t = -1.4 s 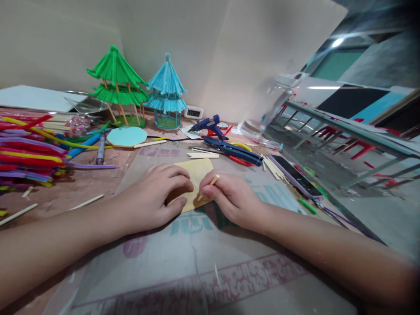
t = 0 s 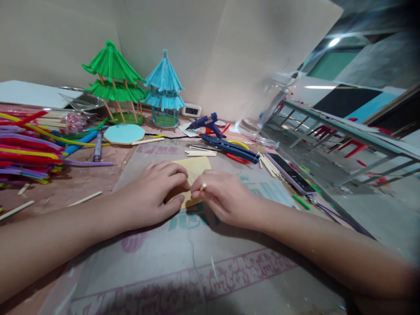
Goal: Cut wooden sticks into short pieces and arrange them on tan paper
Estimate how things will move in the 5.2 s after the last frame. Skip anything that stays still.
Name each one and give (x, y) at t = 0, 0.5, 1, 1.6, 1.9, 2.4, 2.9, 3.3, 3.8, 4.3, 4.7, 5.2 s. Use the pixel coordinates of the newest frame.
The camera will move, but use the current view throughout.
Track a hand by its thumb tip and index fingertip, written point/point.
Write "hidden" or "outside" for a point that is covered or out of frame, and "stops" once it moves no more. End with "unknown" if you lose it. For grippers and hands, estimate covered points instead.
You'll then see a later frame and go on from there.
short wooden stick: (203, 187) (211, 175) (207, 181) (214, 173) (214, 173) (204, 172) (203, 172) (206, 177) (202, 178) (215, 164) (216, 164) (210, 169)
tan sandpaper sheet: (194, 178) (195, 180) (194, 179) (195, 178) (195, 179) (191, 178) (190, 178) (198, 171) (198, 167) (196, 177) (196, 179) (192, 178)
left hand: (184, 195)/(188, 193) (184, 195)/(187, 194) (184, 194)/(187, 195) (183, 195)/(187, 194) (184, 195)/(188, 193) (188, 185)/(192, 189) (188, 183)/(190, 189) (193, 193)/(195, 196) (191, 195)/(192, 202) (187, 185)/(194, 190) (186, 185)/(194, 187) (185, 193)/(191, 185)
right hand: (199, 184)/(199, 194) (200, 182)/(200, 193) (200, 186)/(200, 195) (214, 154)/(214, 165) (213, 154)/(214, 165) (207, 163)/(208, 167) (208, 161)/(208, 167) (197, 180)/(195, 189) (192, 181)/(197, 193) (206, 163)/(205, 176) (209, 161)/(209, 177) (194, 180)/(204, 181)

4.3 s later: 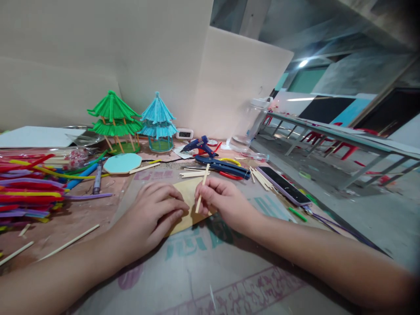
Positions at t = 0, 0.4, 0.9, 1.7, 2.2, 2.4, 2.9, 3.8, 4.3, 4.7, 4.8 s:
short wooden stick: (203, 188) (203, 189) (200, 192) (197, 205) (198, 205) (203, 193) (209, 188) (184, 218) (184, 232) stops
tan sandpaper sheet: (188, 201) (189, 203) (186, 202) (188, 199) (187, 199) (188, 202) (191, 202) (182, 194) (186, 197) (184, 201) (184, 201)
left hand: (180, 210)/(188, 214) (180, 209)/(188, 211) (180, 218)/(186, 208) (182, 218)/(185, 213) (181, 218)/(185, 213) (182, 218)/(185, 211) (182, 218)/(185, 212) (184, 216)/(183, 221) (185, 212)/(179, 221) (184, 211)/(182, 200) (183, 211)/(182, 198)
right hand: (194, 189)/(196, 200) (195, 189)/(199, 201) (186, 205)/(196, 205) (189, 209)/(196, 213) (191, 209)/(199, 214) (193, 199)/(201, 202) (204, 172)/(206, 192) (182, 222)/(182, 216) (176, 243)/(185, 247) stops

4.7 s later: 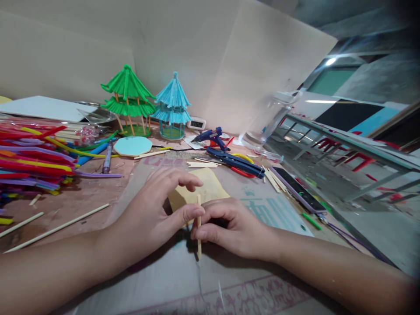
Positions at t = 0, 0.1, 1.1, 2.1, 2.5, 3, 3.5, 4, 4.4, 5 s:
short wooden stick: (199, 227) (199, 226) (211, 198) (210, 193) stops
tan sandpaper sheet: (200, 192) (201, 192) (198, 193) (198, 184) stops
left hand: (200, 202)/(199, 190) (199, 203)/(199, 189) (192, 208)/(195, 204) (204, 207)/(205, 216) (204, 207)/(204, 215) (202, 209)/(207, 218) (199, 209)/(205, 218) stops
right hand: (189, 236)/(196, 242) (189, 236)/(196, 243) (204, 199)/(207, 210) (209, 186)/(210, 190) stops

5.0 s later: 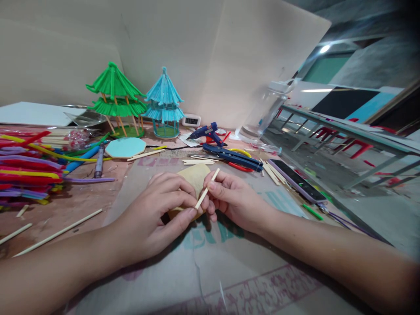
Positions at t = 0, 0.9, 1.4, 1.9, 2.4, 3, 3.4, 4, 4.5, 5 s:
short wooden stick: (207, 189) (208, 198) (205, 199) (205, 205) (198, 218) (218, 182) (218, 183) (208, 188) (208, 184) (207, 190)
tan sandpaper sheet: (194, 182) (199, 179) (199, 178) (201, 180) (198, 187) (197, 190) (195, 190) stops
left hand: (194, 207)/(201, 216) (197, 211)/(203, 217) (198, 218)/(200, 226) (201, 217)/(195, 220) (188, 195)/(188, 201) (188, 203)/(191, 205) (187, 208)/(189, 200) (188, 209)/(187, 201) stops
right hand: (206, 183)/(207, 189) (199, 203)/(196, 209) (195, 207)/(198, 214) (190, 214)/(204, 218) (185, 228)/(199, 227) (219, 166)/(217, 182) (218, 166)/(215, 182) (200, 190)/(204, 201) (201, 193)/(203, 203) (202, 196)/(205, 206)

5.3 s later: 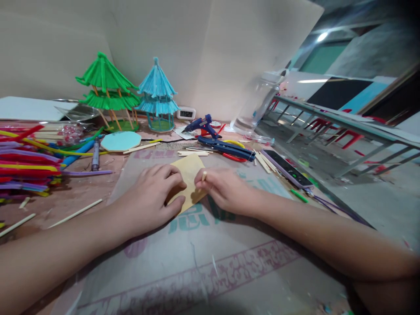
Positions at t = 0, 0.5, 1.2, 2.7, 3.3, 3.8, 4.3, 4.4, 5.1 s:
short wooden stick: (203, 178) (202, 187) (209, 173) (211, 174) (211, 183) (207, 182) (203, 183) (206, 173) (198, 186)
tan sandpaper sheet: (188, 179) (188, 179) (190, 180) (190, 180) (189, 180) (188, 180) (189, 178) (190, 179) (192, 189)
right hand: (200, 184)/(201, 192) (200, 188)/(200, 196) (202, 181)/(201, 190) (210, 160)/(213, 171) (210, 172)/(211, 185) (203, 174)/(206, 187) (199, 182)/(202, 190) (199, 182)/(202, 190) (192, 187)/(197, 198)

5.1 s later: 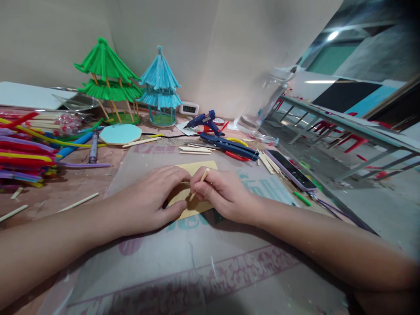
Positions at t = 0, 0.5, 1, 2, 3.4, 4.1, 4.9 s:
short wooden stick: (199, 184) (199, 184) (200, 190) (197, 190) (189, 192) (192, 201) (196, 195)
tan sandpaper sheet: (193, 186) (192, 184) (193, 181) (191, 182) (193, 175) stops
left hand: (185, 202)/(191, 191) (183, 205)/(191, 194) (181, 206)/(191, 197) (183, 207)/(190, 196) (187, 185)/(184, 191) (183, 183)/(188, 174) (199, 219)/(196, 161)
right hand: (193, 184)/(198, 196) (192, 190)/(195, 200) (194, 192)/(197, 201) (191, 195)/(194, 204) (186, 202)/(189, 205) (184, 202)/(188, 213) (187, 194)/(196, 205)

